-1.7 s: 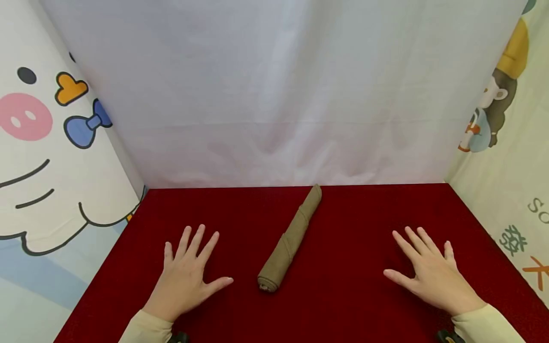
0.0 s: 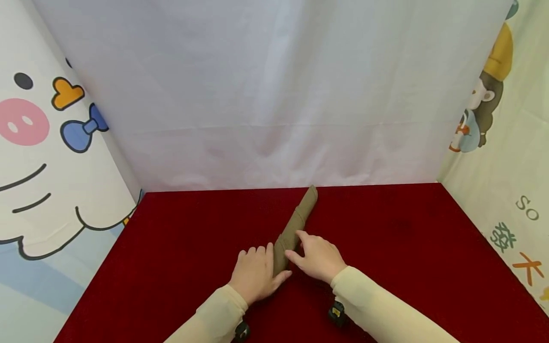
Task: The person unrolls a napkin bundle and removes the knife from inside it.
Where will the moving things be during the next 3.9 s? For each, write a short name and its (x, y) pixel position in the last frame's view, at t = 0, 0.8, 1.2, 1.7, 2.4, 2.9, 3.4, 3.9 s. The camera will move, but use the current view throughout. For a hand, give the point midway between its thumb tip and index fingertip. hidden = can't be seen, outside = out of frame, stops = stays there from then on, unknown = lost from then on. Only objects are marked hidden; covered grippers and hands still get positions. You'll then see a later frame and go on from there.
olive-brown cloth napkin: (290, 238) (289, 240) (289, 240) (289, 243) (293, 255) (295, 256) (296, 262) (296, 262)
left hand: (276, 252) (274, 257) (273, 256) (279, 263) (292, 284) (296, 286) (289, 287) (297, 295)
right hand: (287, 238) (295, 219) (294, 223) (291, 224) (292, 237) (294, 241) (305, 266) (302, 281)

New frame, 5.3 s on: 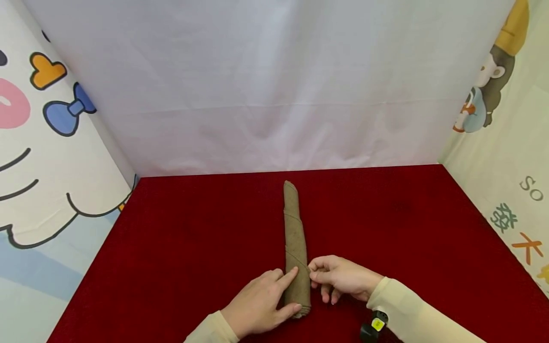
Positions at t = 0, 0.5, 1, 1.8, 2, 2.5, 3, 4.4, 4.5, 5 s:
olive-brown cloth napkin: (296, 250) (297, 250) (299, 253) (297, 250) (295, 253) (291, 259) (279, 257) (243, 253) (243, 251) (249, 256)
left hand: (296, 281) (298, 279) (299, 281) (280, 269) (266, 266) (242, 289) (229, 285) (188, 288) stops
right hand: (304, 273) (303, 279) (308, 279) (295, 278) (294, 278) (295, 256) (281, 262) (233, 259) (233, 260) (255, 260)

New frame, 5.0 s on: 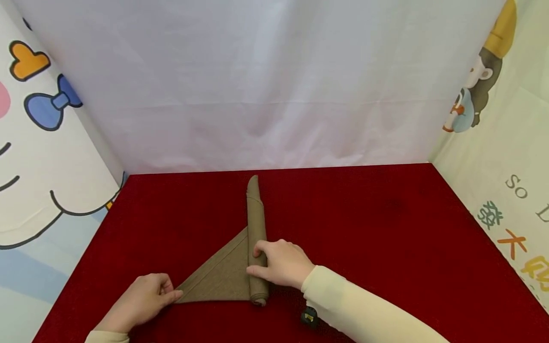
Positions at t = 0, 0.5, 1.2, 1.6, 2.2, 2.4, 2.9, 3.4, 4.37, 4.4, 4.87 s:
olive-brown cloth napkin: (243, 255) (249, 256) (253, 256) (261, 254) (264, 253) (265, 252) (266, 251) (270, 250) (272, 250) (272, 250) (277, 250)
left hand: (180, 288) (180, 288) (179, 288) (179, 289) (190, 277) (227, 263) (268, 267) unknown
right hand: (249, 259) (260, 258) (262, 251) (279, 252) (285, 247) (275, 251) (277, 261) (302, 256) (286, 262) (287, 262) (305, 260)

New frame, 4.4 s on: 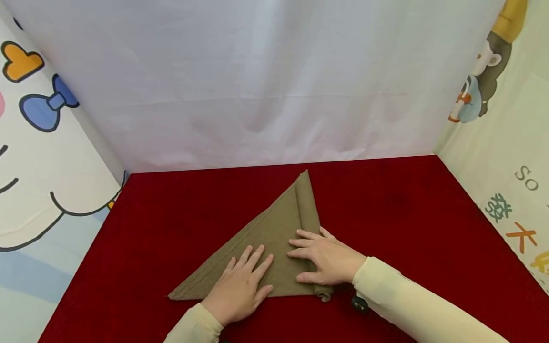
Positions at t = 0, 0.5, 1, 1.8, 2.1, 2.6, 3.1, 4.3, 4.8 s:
olive-brown cloth napkin: (273, 248) (278, 248) (282, 248) (283, 247) (285, 246) (289, 246) (290, 246) (296, 245) (297, 245)
iridescent table knife: hidden hidden hidden hidden (324, 198) (334, 200) (333, 200) (345, 205) (345, 205)
right hand: (288, 260) (306, 257) (326, 252) (314, 239) (327, 236) (342, 234) (326, 247) (352, 240) (344, 250)

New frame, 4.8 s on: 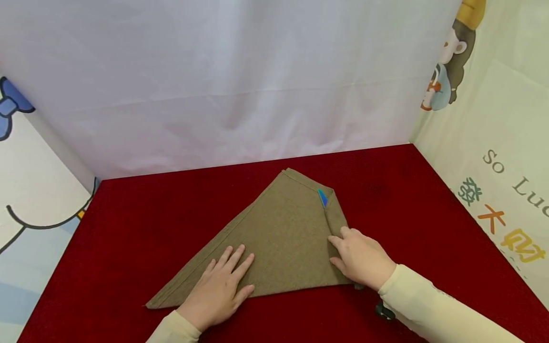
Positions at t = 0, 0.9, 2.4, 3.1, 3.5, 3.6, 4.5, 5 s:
olive-brown cloth napkin: (278, 243) (282, 241) (286, 241) (289, 241) (290, 241) stops
iridescent table knife: (323, 199) (338, 206) (355, 213) (362, 215) (365, 215) (366, 215) (374, 217) (375, 218)
right hand: (325, 245) (349, 237) (354, 247) (371, 237) (382, 238) (386, 240) (391, 239) (398, 243)

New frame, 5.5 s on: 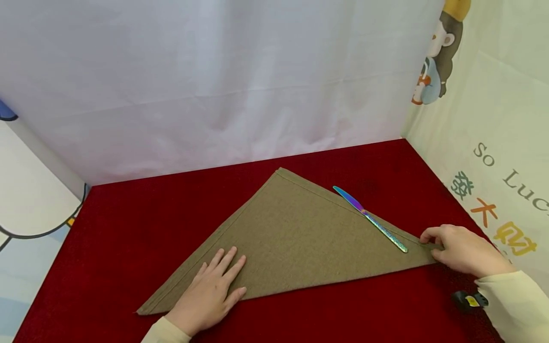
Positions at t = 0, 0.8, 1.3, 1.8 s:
iridescent table knife: (369, 217) (366, 218) (377, 193) (385, 187)
right hand: (413, 244) (377, 235) (385, 208) (381, 201)

